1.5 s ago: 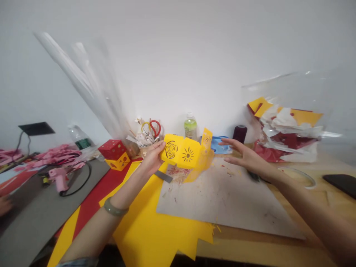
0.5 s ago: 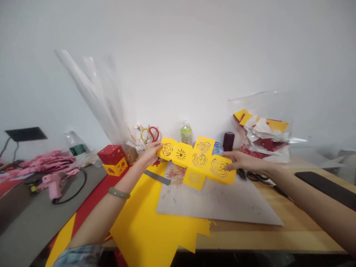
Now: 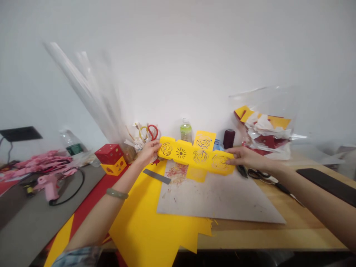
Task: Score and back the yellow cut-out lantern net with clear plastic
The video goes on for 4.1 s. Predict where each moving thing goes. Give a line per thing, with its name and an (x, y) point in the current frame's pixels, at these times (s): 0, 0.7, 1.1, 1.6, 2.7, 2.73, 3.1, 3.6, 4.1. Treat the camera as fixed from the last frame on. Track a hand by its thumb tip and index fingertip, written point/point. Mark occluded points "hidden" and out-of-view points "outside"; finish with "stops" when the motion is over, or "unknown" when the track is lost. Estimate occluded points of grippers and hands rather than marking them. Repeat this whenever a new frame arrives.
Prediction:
yellow cut-out lantern net: (200, 156) (198, 182) (193, 184) (197, 189) stops
small clear plastic sheet: hidden hidden hidden (166, 161) (220, 200) (220, 200) (230, 191) (227, 199) (227, 201)
left hand: (164, 144)/(164, 144) (161, 163)/(163, 162) (157, 152)/(156, 152) (169, 158)/(168, 156) (199, 197)/(204, 197) (199, 197)/(204, 197) (197, 198)/(204, 200) (198, 196)/(203, 194) (193, 205)/(210, 203)
right hand: (224, 162)/(217, 157) (228, 188)/(219, 187) (221, 190)/(216, 186) (215, 178)/(213, 181) (222, 189)/(226, 194) (222, 190)/(226, 194) (227, 182)/(229, 187) (243, 200)/(252, 208) (252, 202)/(261, 208)

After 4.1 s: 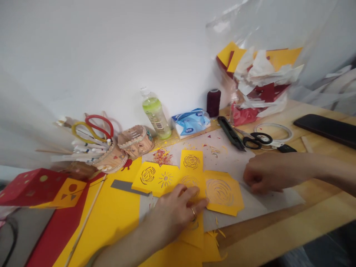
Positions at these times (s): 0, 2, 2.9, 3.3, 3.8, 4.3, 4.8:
yellow cut-out lantern net: (191, 183) (191, 183) (191, 183) (191, 183) (191, 180) (198, 173) (201, 178)
small clear plastic sheet: (227, 191) hidden (184, 181) (184, 159) (189, 160) (196, 152) (169, 189)
left hand: (186, 207)/(207, 199) (193, 215)/(193, 201) (194, 218)/(194, 201) (194, 216)/(193, 201) (187, 225)/(193, 219) (148, 186)/(152, 172) (158, 184)/(158, 182)

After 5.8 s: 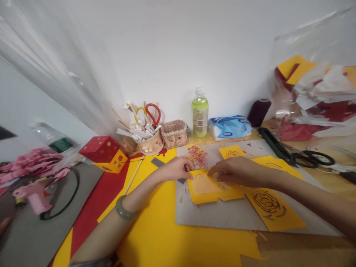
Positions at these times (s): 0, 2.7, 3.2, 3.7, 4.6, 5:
scissors with red and yellow handles: (148, 117) (148, 117) (148, 117) (150, 116) (306, 28) (345, 173)
small clear plastic sheet: (202, 183) (215, 182) stops
left hand: (193, 178)/(192, 175) (154, 145)/(157, 145) (186, 164)/(194, 161) (149, 107)/(149, 107) (202, 76)/(218, 94) (242, 143)/(258, 154)

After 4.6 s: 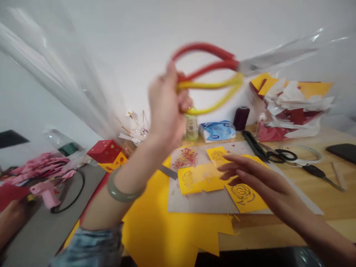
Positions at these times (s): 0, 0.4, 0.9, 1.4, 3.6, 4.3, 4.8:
scissors with red and yellow handles: (231, 73) (269, 158) (267, 158) (223, 163) (244, 203) (234, 179) (228, 167)
small clear plastic sheet: (199, 177) (199, 176) (198, 176) (197, 176) (199, 172) (199, 173) (195, 165)
left hand: (180, 95)/(191, 107) (213, 141)/(220, 148) (213, 139)/(219, 148) (192, 173)/(193, 171) (201, 167)/(196, 166) (203, 171)/(198, 169) (194, 158)/(191, 159)
right hand: (237, 168)/(222, 154) (245, 177)/(237, 153) (229, 153)/(228, 148) (209, 172)/(206, 169) (239, 217)/(251, 226) unknown

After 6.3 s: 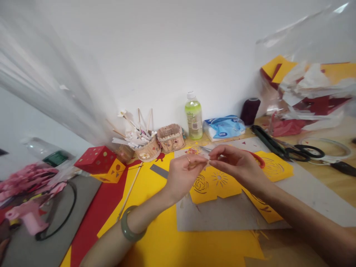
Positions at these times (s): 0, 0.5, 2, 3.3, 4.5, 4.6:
small clear plastic sheet: (207, 162) (210, 165) (211, 168) (210, 169) (211, 165) (211, 164)
left hand: (206, 162)/(209, 162) (201, 168)/(212, 163) (206, 172)/(210, 167) (206, 176)/(210, 168) (219, 186)/(217, 166) (219, 186)/(216, 161)
right hand: (208, 161)/(211, 160) (211, 167)/(207, 172) (213, 168)/(216, 180) (210, 170)/(216, 181) (213, 169)/(215, 175) (214, 170)/(215, 175)

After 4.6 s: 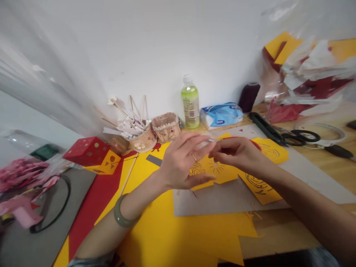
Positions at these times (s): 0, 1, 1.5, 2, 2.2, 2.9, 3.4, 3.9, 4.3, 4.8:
small clear plastic sheet: (209, 150) (205, 152) (205, 151) (206, 153) (203, 153) (199, 155) (172, 136) (192, 168) (196, 179) (196, 164)
left hand: (218, 171)/(214, 146) (208, 152)/(208, 154) (204, 155)/(208, 151) (209, 154)/(210, 154) (203, 151)/(209, 150) (201, 141)/(210, 151) (175, 130)/(178, 129) (192, 165)/(190, 165) (181, 168)/(184, 168) (187, 160)/(191, 154)
right hand: (212, 156)/(213, 161) (205, 149)/(202, 148) (211, 148)/(206, 148) (212, 151)/(211, 152) (209, 155)/(206, 153) (208, 155)/(207, 156) (235, 126)/(238, 128) (224, 133)/(221, 133) (225, 129)/(225, 134) (199, 159)/(208, 166)

